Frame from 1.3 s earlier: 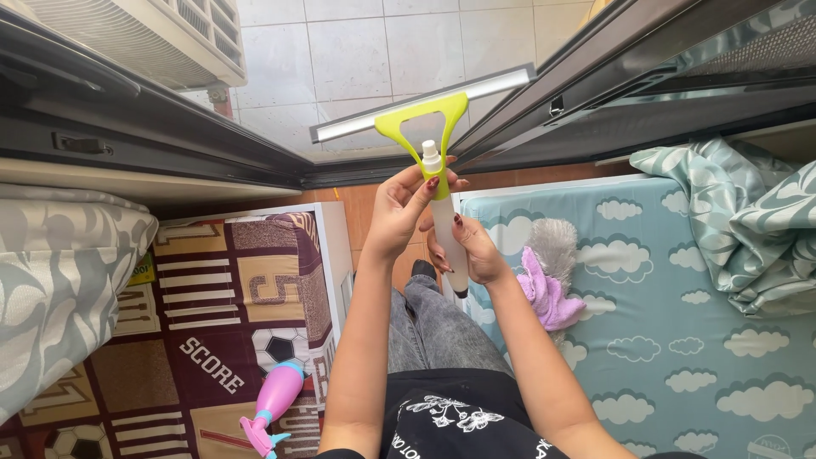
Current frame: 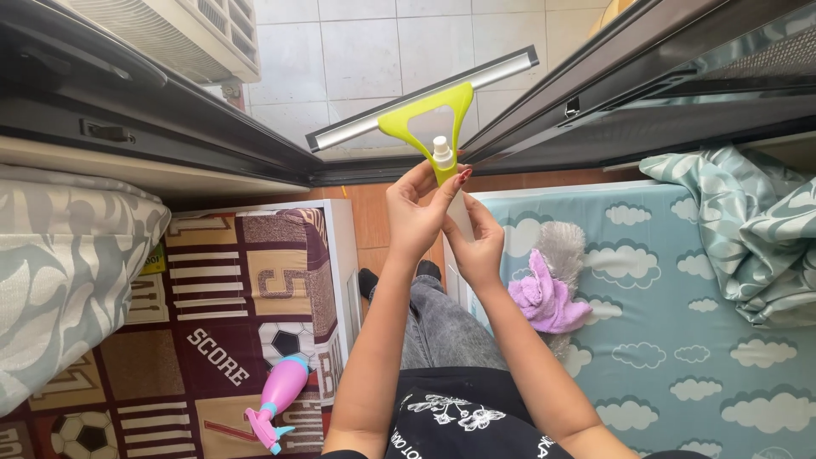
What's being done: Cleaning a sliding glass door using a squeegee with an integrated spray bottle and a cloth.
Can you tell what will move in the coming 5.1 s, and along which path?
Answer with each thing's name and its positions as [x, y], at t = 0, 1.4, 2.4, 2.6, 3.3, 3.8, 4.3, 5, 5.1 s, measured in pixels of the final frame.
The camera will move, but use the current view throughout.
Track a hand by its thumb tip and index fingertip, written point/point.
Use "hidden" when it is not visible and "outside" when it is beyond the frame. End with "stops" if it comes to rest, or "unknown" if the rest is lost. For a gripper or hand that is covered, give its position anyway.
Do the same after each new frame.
lime-green squeegee with spray bottle handle: [442, 161] [380, 177] [359, 195] [370, 191] [504, 215] [480, 232] [484, 229] [473, 249] [475, 249]
left hand: [460, 177]/[454, 153] [383, 240]/[405, 241] [356, 249]/[369, 271] [368, 256]/[371, 281] [439, 242]/[442, 272] [417, 187]/[440, 164] [426, 207]/[429, 183] [398, 209]/[412, 186] [402, 214]/[414, 190]
right hand: [441, 216]/[453, 190] [346, 189]/[359, 159] [317, 206]/[333, 182] [329, 199]/[345, 177] [478, 203]/[501, 198] [463, 237]/[485, 214] [461, 229]/[485, 210] [452, 259]/[481, 244] [457, 257]/[484, 237]

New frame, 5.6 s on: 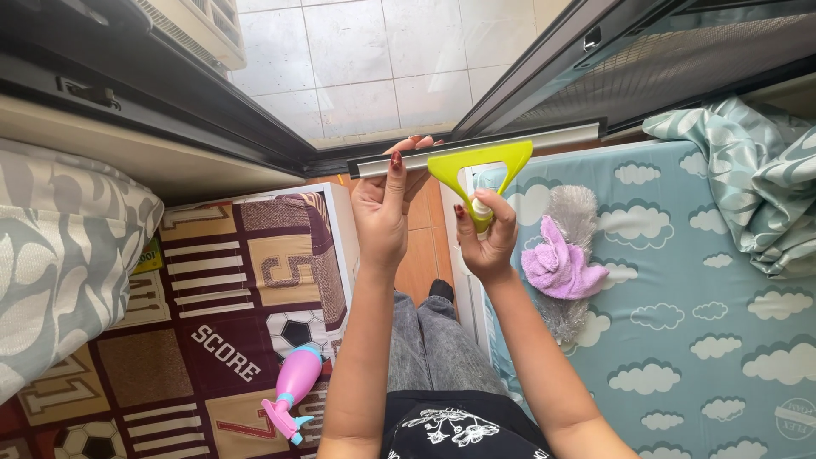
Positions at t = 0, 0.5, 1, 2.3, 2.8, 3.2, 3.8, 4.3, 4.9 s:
lime-green squeegee with spray bottle handle: [481, 204] [481, 195] [455, 176] [421, 179] [508, 174] [436, 175] [288, 84] [281, 68] [311, 88]
left hand: [396, 162]/[414, 139] [419, 206]/[422, 157] [451, 245]/[460, 221] [386, 206]/[428, 198] [452, 191]/[480, 212] [404, 197]/[439, 213] [345, 242]/[376, 233] [340, 257]/[378, 247] [331, 256]/[375, 245]
right hand: [462, 210]/[481, 193] [456, 204]/[485, 179] [448, 202]/[489, 166] [385, 180]/[411, 160] [481, 162]/[510, 152] [416, 198]/[426, 179] [309, 114]/[315, 80] [297, 94]/[307, 68] [320, 114]/[331, 99]

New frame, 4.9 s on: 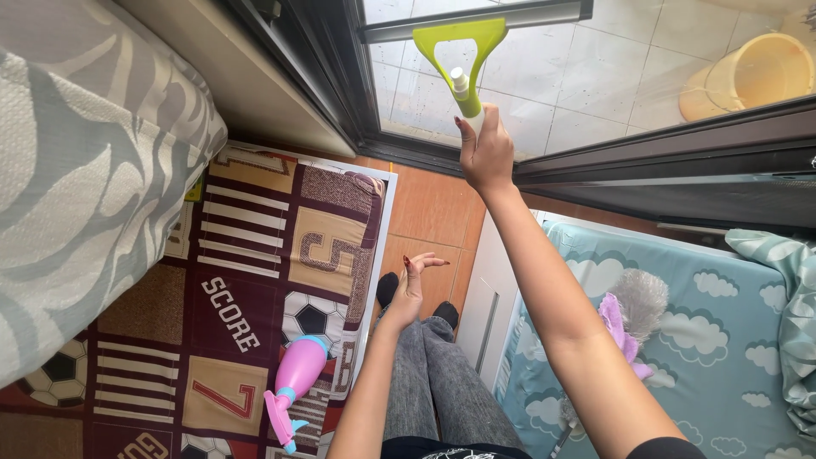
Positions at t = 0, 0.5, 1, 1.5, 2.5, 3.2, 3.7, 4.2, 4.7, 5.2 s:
lime-green squeegee with spray bottle handle: [463, 89] [471, 138] [479, 112] [457, 105] [444, 144] [435, 150] [424, 169] [420, 172] [425, 177] [444, 196]
left hand: [406, 263]/[442, 263] [406, 249]/[441, 253] [413, 248]/[447, 250] [398, 254]/[430, 256] [397, 238]/[427, 240] [395, 237]/[427, 239] [393, 232]/[424, 235] [392, 232]/[424, 235] [392, 232]/[423, 234] [405, 243]/[433, 241]
right hand: [460, 119]/[477, 109] [472, 166]/[485, 158] [457, 142]/[472, 116] [443, 131]/[447, 122] [437, 156]/[443, 146] [433, 162]/[437, 152] [423, 180]/[427, 173] [419, 185]/[424, 180] [422, 190]/[426, 190] [440, 208]/[439, 211]

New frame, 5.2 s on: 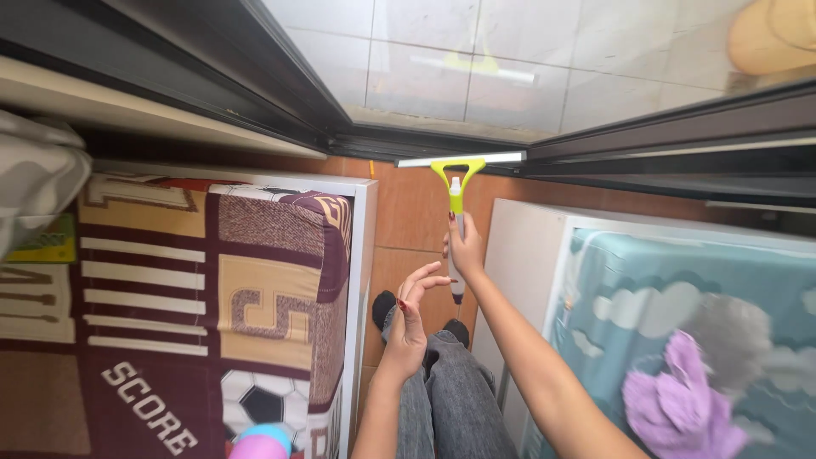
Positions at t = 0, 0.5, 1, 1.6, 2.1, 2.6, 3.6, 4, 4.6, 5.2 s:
lime-green squeegee with spray bottle handle: [455, 198] [716, 158] outside [585, 145] [519, 173] [491, 186] [553, 203] outside outside outside
left hand: [403, 305]/[448, 283] [506, 328]/[514, 279] [594, 279]/[582, 221] [511, 270]/[507, 229] [473, 261]/[471, 231] [452, 269]/[452, 247] [521, 296]/[503, 262] [725, 316]/[694, 235] [746, 249]/[752, 150] [626, 231]/[641, 173]
right hand: [450, 216]/[449, 220] [683, 235]/[628, 192] [811, 115]/[722, 108] [584, 179]/[558, 173] [514, 196]/[502, 190] [486, 206]/[476, 205] [558, 239]/[530, 239] outside unknown

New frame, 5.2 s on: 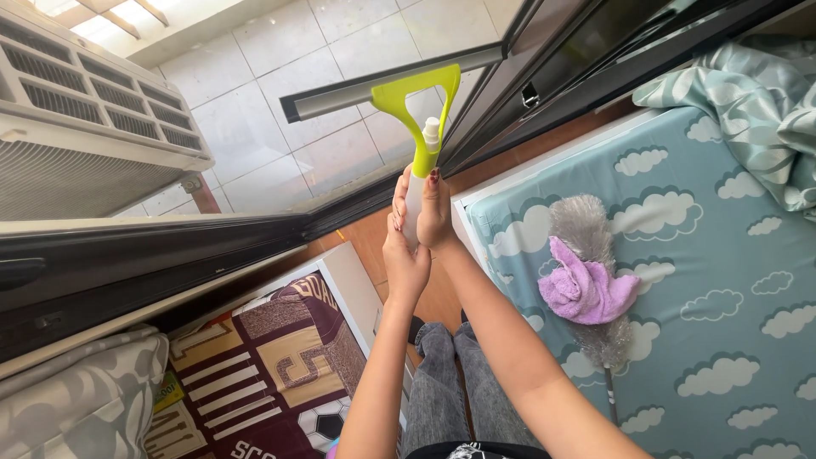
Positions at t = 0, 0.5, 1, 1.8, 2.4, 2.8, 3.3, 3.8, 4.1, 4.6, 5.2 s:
lime-green squeegee with spray bottle handle: [427, 144] [422, 176] [434, 192] [417, 202] [385, 215] [399, 213] [399, 213] [407, 222] [416, 236] [420, 273] [429, 336]
left hand: [419, 237]/[405, 210] [416, 239]/[406, 222] [418, 242]/[411, 230] [412, 248]/[405, 239] [412, 250]/[406, 245] [422, 253]/[420, 249] [422, 251]/[415, 245] [432, 265]/[424, 259] [431, 282]/[422, 269] [432, 328]/[421, 306] [427, 398]/[394, 362]
right hand: [437, 176]/[406, 186] [428, 199]/[407, 203] [436, 208]/[418, 213] [424, 211]/[410, 221] [390, 219]/[388, 228] [400, 222]/[401, 231] [398, 220]/[400, 230] [407, 233]/[411, 240] [405, 258]/[411, 252] [407, 308]/[426, 275] [381, 389]/[419, 368]

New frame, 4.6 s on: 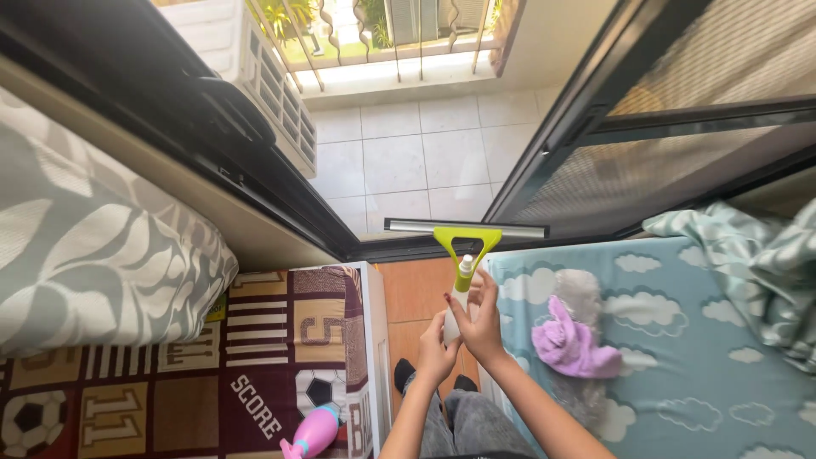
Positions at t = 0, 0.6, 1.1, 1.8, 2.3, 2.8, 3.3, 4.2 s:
lime-green squeegee with spray bottle handle: [464, 273] [536, 212] hidden hidden hidden hidden hidden [667, 38]
left hand: [462, 336]/[454, 312] [494, 324]/[473, 275] [530, 170]/[505, 52] unknown
right hand: [449, 299]/[473, 270] [508, 215]/[562, 172] unknown

